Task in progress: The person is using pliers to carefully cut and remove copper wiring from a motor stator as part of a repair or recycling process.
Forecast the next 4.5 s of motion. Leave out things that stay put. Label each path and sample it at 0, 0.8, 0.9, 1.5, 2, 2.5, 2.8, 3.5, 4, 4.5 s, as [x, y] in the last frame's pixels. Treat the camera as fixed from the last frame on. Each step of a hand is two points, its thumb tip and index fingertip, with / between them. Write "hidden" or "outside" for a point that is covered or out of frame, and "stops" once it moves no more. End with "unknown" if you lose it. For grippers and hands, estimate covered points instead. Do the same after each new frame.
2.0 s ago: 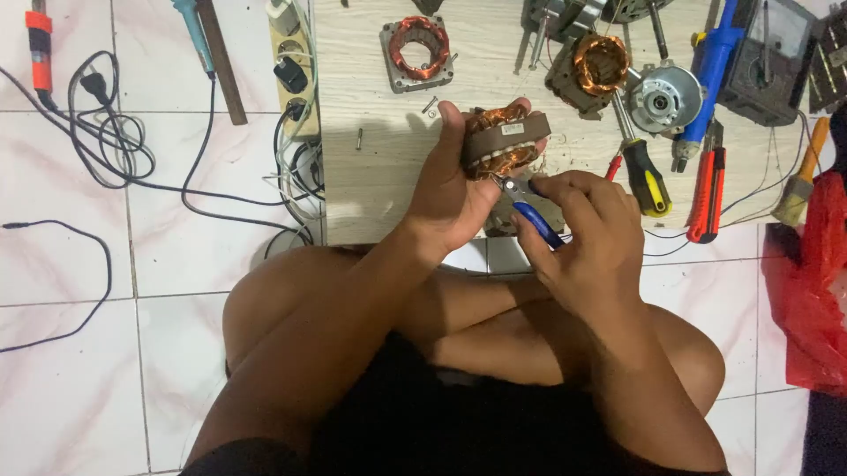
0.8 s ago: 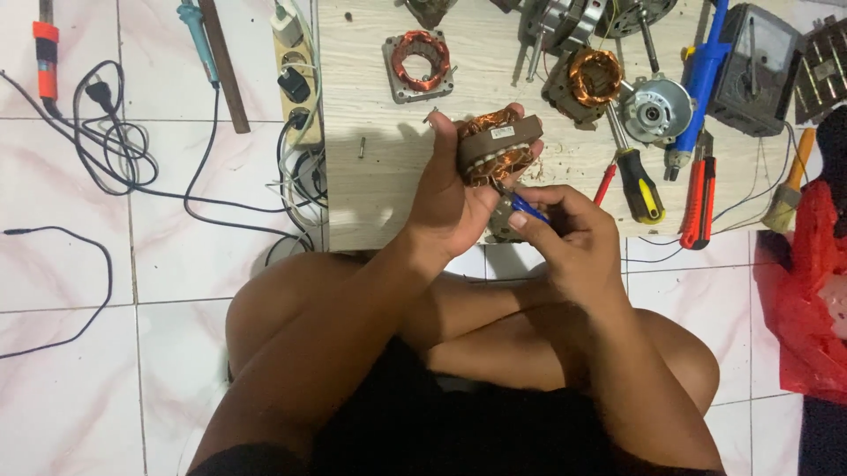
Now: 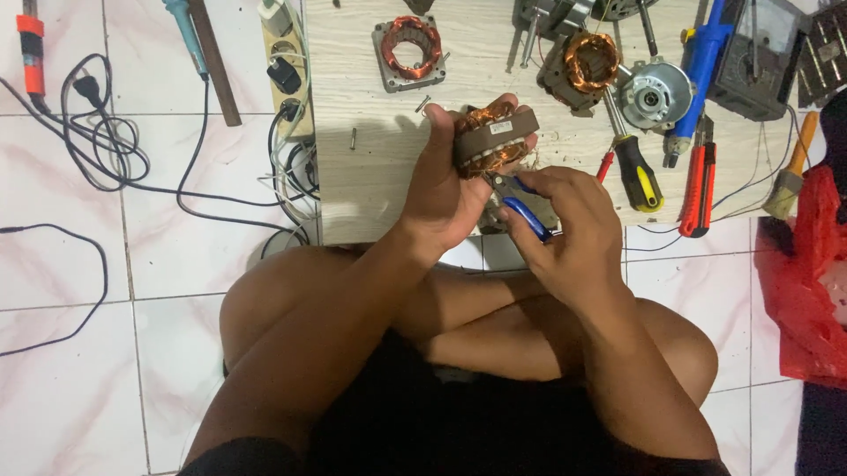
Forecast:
copper-wound stator with white label: [494, 139] [485, 133] [483, 134] [484, 142] [500, 159] [466, 143] [477, 144] [491, 156] [483, 149] [466, 139]
blue-handled cutting pliers: [519, 202] [538, 200] [538, 200] [535, 205] [523, 230] [530, 202] [530, 201] [527, 203] [528, 201] [555, 188]
left hand: [424, 107]/[478, 120] [416, 111]/[468, 129] [418, 107]/[476, 126] [425, 116]/[489, 105] [443, 122]/[522, 134] [390, 128]/[482, 107] [424, 155]/[466, 126] [459, 155]/[476, 139] [427, 150]/[481, 127] [403, 128]/[480, 109]
right hand: [503, 205]/[521, 176] [523, 205]/[542, 173] [522, 206]/[542, 172] [520, 212]/[535, 180] [509, 245]/[512, 206] [516, 218]/[534, 177] [514, 219]/[529, 181] [514, 216]/[524, 185] [513, 214]/[526, 189] [552, 207]/[555, 182]

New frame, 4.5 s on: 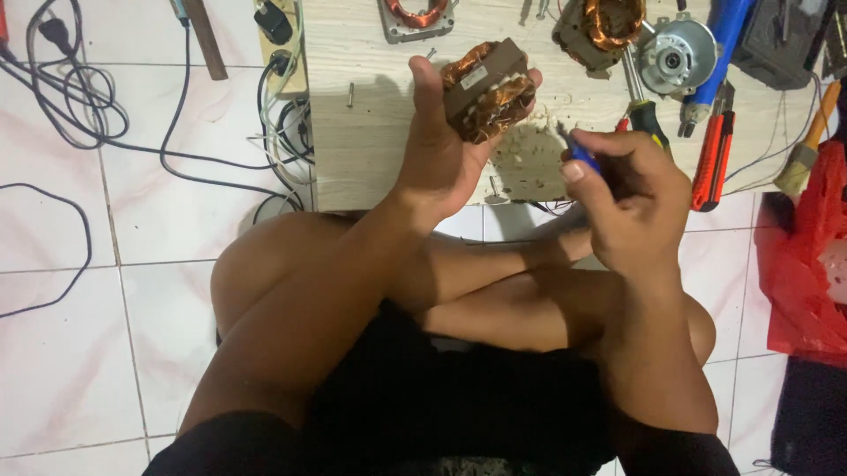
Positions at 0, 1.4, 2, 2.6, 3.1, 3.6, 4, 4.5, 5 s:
copper-wound stator with white label: [487, 90] [521, 111] [510, 107] [506, 99] [477, 85] [498, 96] [511, 105] stops
blue-handled cutting pliers: [580, 152] [545, 167] [544, 165] [542, 162] [547, 160] [546, 163] [544, 163] [549, 167] [553, 167]
left hand: [415, 72]/[504, 54] [481, 136]/[492, 93] [462, 108]/[498, 78] [439, 87]/[499, 66] [410, 69]/[484, 51] [444, 85]/[495, 68] [466, 97]/[506, 80] [448, 90]/[509, 75] [465, 93]/[502, 82]
right hand: [574, 174]/[580, 145] [536, 179]/[541, 152] [532, 177]/[545, 147] [524, 175]/[533, 153] [536, 182]/[545, 147] [529, 176]/[548, 139] [528, 178]/[545, 142] [530, 179]/[542, 150] [535, 184]/[554, 142]

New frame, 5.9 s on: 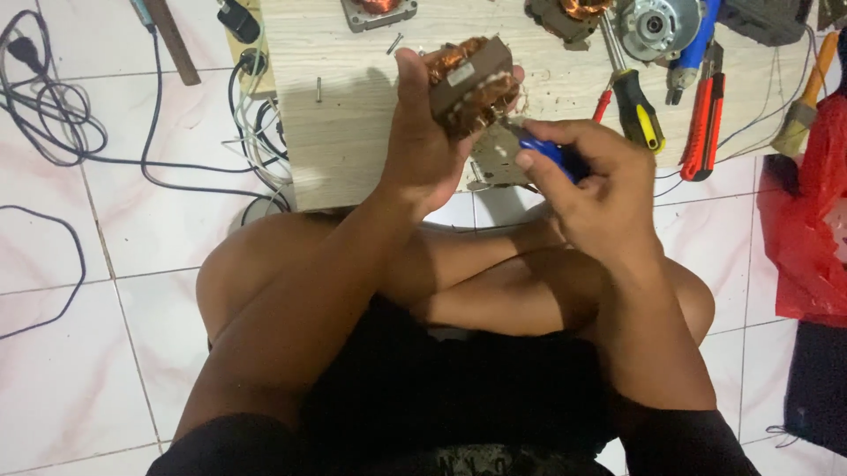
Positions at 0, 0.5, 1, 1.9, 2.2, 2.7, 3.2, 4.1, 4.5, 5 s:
copper-wound stator with white label: [471, 86] [472, 79] [471, 88] [471, 97] [469, 98] [470, 104] [477, 110] [483, 112] [478, 109] [470, 104]
left hand: [397, 70]/[483, 45] [415, 53]/[472, 19] [436, 56]/[493, 43] [441, 56]/[482, 63] [453, 63]/[483, 73] [451, 54]/[476, 78] [463, 67]/[486, 83] [481, 94]/[501, 82] [486, 94]/[493, 78] [483, 98]/[487, 68]
right hand: [526, 160]/[530, 129] [519, 165]/[533, 120] [521, 160]/[535, 114] [520, 149]/[544, 100] [518, 148]/[545, 101] [520, 154]/[543, 107] [522, 153]/[545, 102] [527, 156]/[528, 123] [529, 150]/[524, 131] [534, 145]/[517, 142]

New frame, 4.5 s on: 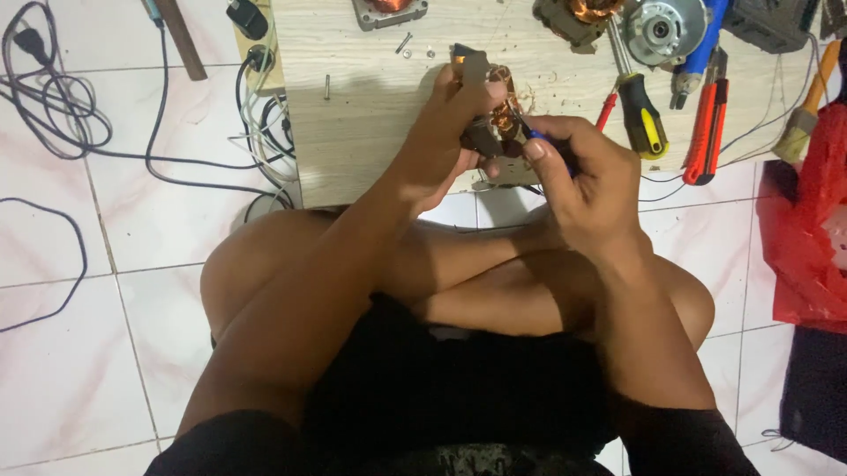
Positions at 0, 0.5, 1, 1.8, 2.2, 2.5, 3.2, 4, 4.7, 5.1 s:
copper-wound stator with white label: [483, 106] [475, 101] [469, 98] [471, 95] [470, 95] [471, 96] [471, 93] [479, 99] [483, 103] [486, 93]
blue-handled cutting pliers: [537, 139] [529, 140] [531, 133] [558, 124] [540, 135] [538, 136] [540, 135] [552, 138] [551, 144] [556, 144]
left hand: [492, 90]/[498, 74] [489, 95]/[493, 64] [487, 103]/[480, 55] [487, 107]/[478, 49] [458, 87]/[472, 48] [461, 88]/[468, 46] [469, 95]/[463, 44] [470, 93]/[473, 48] [479, 99]/[475, 54] [482, 93]/[482, 48]
right hand: [534, 148]/[529, 129] [539, 142]/[522, 140] [524, 146]/[531, 119] [552, 138]/[556, 108] [520, 151]/[546, 107] [519, 152]/[544, 110] [520, 151]/[544, 112] [528, 154]/[554, 110] stops

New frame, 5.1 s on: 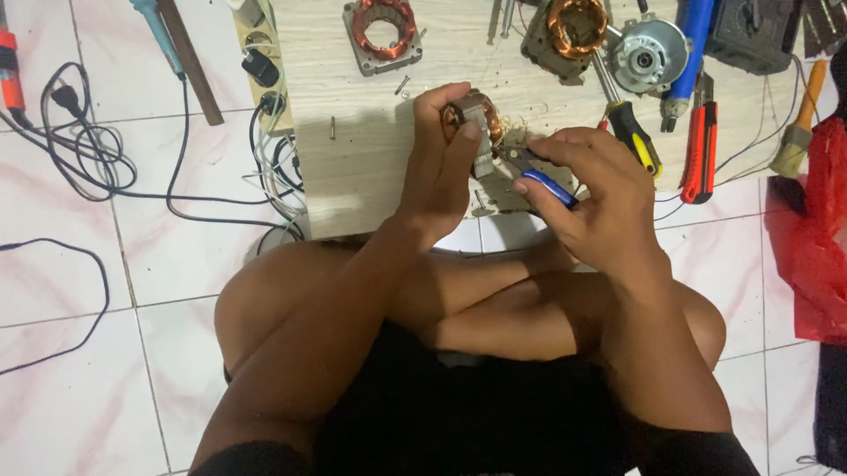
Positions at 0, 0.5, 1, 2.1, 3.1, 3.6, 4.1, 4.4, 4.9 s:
blue-handled cutting pliers: [540, 172] [532, 166] [552, 150] [533, 166] [534, 161] [533, 157] [539, 161] [537, 165] [532, 168]
left hand: [469, 130]/[467, 91] [467, 126]/[459, 87] [459, 121]/[454, 86] [463, 127]/[454, 90] [460, 123]/[467, 97] [463, 121]/[467, 96] [481, 157]/[478, 96] [474, 155]/[480, 97] [476, 140]/[483, 100]
right hand: [517, 185]/[534, 144] [513, 176]/[528, 143] [537, 164]/[552, 133] [509, 173]/[528, 145] [514, 168]/[537, 133] [512, 169]/[538, 138] [518, 175]/[543, 132] [514, 180]/[541, 135] [510, 181]/[538, 137]

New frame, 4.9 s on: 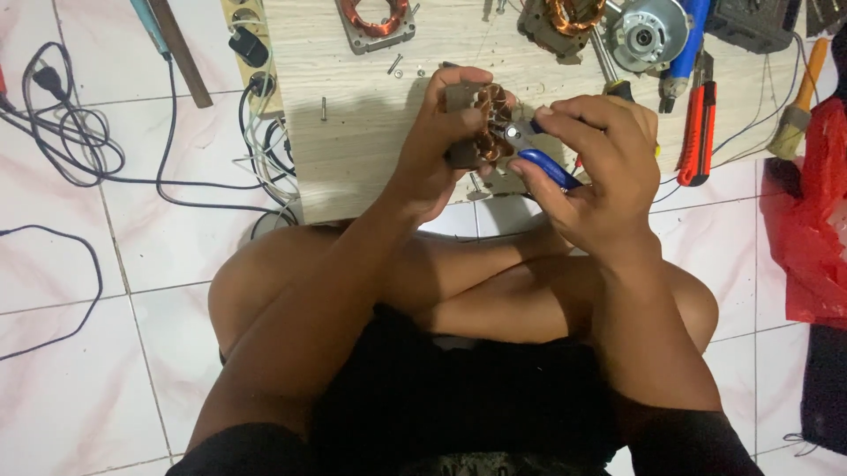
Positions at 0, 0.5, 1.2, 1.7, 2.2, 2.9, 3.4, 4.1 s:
copper-wound stator with white label: [476, 124] [477, 122] [464, 105] [455, 100] [456, 101] [466, 115] [497, 147] [494, 145]
blue-handled cutting pliers: [535, 148] [538, 148] [536, 150] [525, 154] [525, 150] [555, 132] [569, 122] [569, 116]
left hand: [476, 119]/[483, 77] [476, 128]/[484, 76] [487, 147]/[456, 43] [474, 138]/[438, 46] [476, 137]/[444, 49] [477, 132]/[467, 58] [510, 191]/[521, 101] [510, 191]/[526, 91]
right hand: [511, 162]/[541, 115] [511, 162]/[541, 118] [512, 164]/[540, 120] [504, 166]/[534, 123] [504, 165]/[524, 128] [535, 150]/[554, 118] [556, 130]/[565, 108] [566, 125]/[570, 106]

